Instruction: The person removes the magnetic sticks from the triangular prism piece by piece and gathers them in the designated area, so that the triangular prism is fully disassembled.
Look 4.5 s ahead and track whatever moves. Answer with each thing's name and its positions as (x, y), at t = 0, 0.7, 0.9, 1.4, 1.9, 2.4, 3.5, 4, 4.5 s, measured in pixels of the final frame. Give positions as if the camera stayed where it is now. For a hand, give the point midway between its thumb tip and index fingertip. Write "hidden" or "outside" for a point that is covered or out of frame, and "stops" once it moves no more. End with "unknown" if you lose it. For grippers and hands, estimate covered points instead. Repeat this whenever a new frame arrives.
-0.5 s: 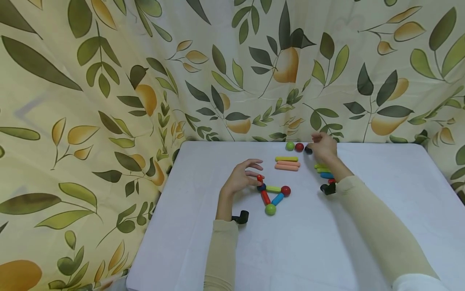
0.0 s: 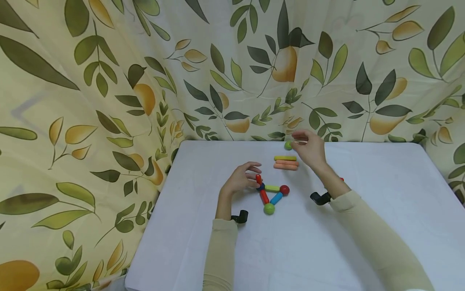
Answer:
red magnetic stick: (259, 179) (258, 178) (258, 177) (260, 177) (263, 165) (282, 156) (316, 168) (327, 184) (332, 190)
right hand: (299, 139) (262, 172) (262, 175) (265, 172) (271, 159) (293, 149) (329, 163) (339, 178) (344, 186)

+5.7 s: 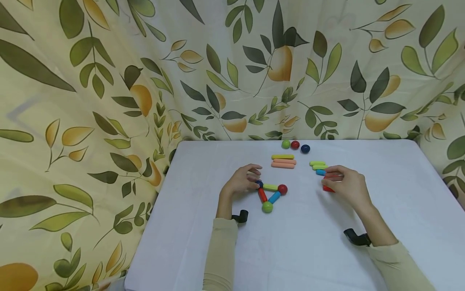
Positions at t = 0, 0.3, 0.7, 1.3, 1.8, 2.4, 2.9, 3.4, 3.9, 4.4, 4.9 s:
red magnetic ball: (283, 189) (281, 189) (280, 188) (279, 188) (276, 189) (275, 190) (274, 191) (273, 192) (273, 193) (283, 183) (305, 159)
light blue magnetic stick: (274, 197) (273, 197) (272, 196) (270, 194) (266, 197) (262, 197) (260, 197) stops
red magnetic stick: (262, 195) (262, 194) (260, 193) (259, 192) hidden hidden hidden hidden hidden (249, 198) (249, 196)
green magnetic ball: (267, 207) (265, 206) (263, 205) (260, 203) (257, 201) (254, 202) (251, 202) (251, 203) (251, 205) stops
left hand: (268, 178) (268, 177) (266, 174) (275, 174) (284, 183) (284, 184) stops
right hand: (331, 176) (313, 180) (293, 179) (286, 181) (285, 181) (283, 183) (281, 185) (282, 185) (283, 184) (292, 175) (313, 153)

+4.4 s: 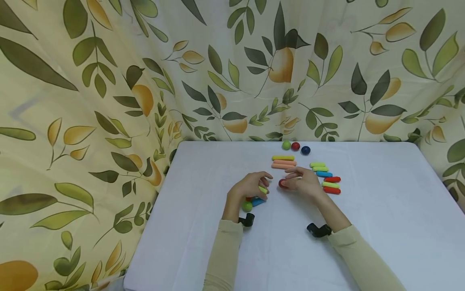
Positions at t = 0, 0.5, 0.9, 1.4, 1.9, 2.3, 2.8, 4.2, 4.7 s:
red magnetic ball: (283, 184) (306, 160) (315, 152) (318, 152) stops
left hand: (278, 189) (280, 187) (280, 186) (280, 185) (276, 180) (265, 173) (260, 176) stops
right hand: (292, 176) (314, 154) (323, 146) (326, 147) (331, 144) (312, 144) (277, 173) (273, 181) (274, 181)

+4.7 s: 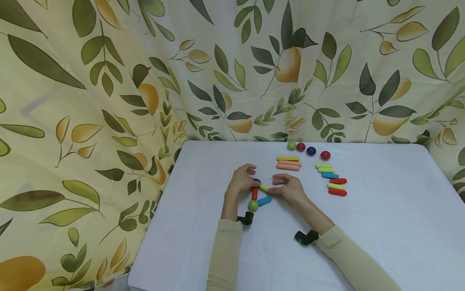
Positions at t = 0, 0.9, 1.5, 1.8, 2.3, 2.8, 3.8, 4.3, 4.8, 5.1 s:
lime green magnetic stick: (265, 188) (289, 187) (309, 190) (319, 193) (333, 195) (337, 197) (339, 200) stops
left hand: (266, 175) (266, 176) (266, 176) (266, 176) (266, 176) (266, 176) (266, 176) (263, 181) (262, 191) (259, 190)
right hand: (279, 182) (302, 181) (322, 182) (333, 185) (345, 188) (352, 188) (313, 180) (286, 187) (274, 190) (272, 192)

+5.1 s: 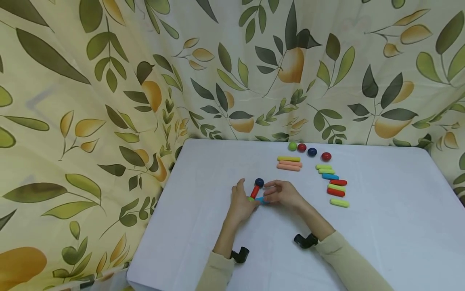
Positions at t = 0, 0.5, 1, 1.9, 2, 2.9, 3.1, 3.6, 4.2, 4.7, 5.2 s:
light blue magnetic stick: (262, 200) (261, 201) (271, 199) (298, 197) (303, 197) (334, 205) (340, 207) (343, 205) stops
dark blue magnetic ball: (259, 183) (260, 183) (260, 183) (262, 185) (262, 185) (261, 184) (262, 185) (262, 184) (266, 189) (268, 190) (272, 193)
right hand: (272, 192) (271, 192) (283, 191) (312, 189) (317, 189) (348, 197) (353, 200) (358, 199) (357, 194) (327, 188) (294, 186)

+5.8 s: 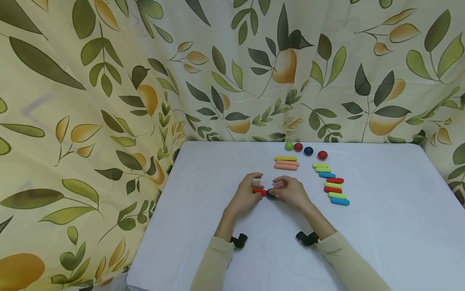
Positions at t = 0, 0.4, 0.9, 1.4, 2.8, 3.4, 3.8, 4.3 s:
dark blue magnetic ball: (271, 193) (270, 192) (271, 194) (274, 191) (276, 145) (275, 147) (274, 149) (273, 150)
left hand: (270, 184) (272, 182) (270, 181) (271, 182) (270, 182) (270, 180) (265, 175) (258, 177)
right hand: (280, 186) (278, 186) (279, 185) (281, 183) (282, 142) stops

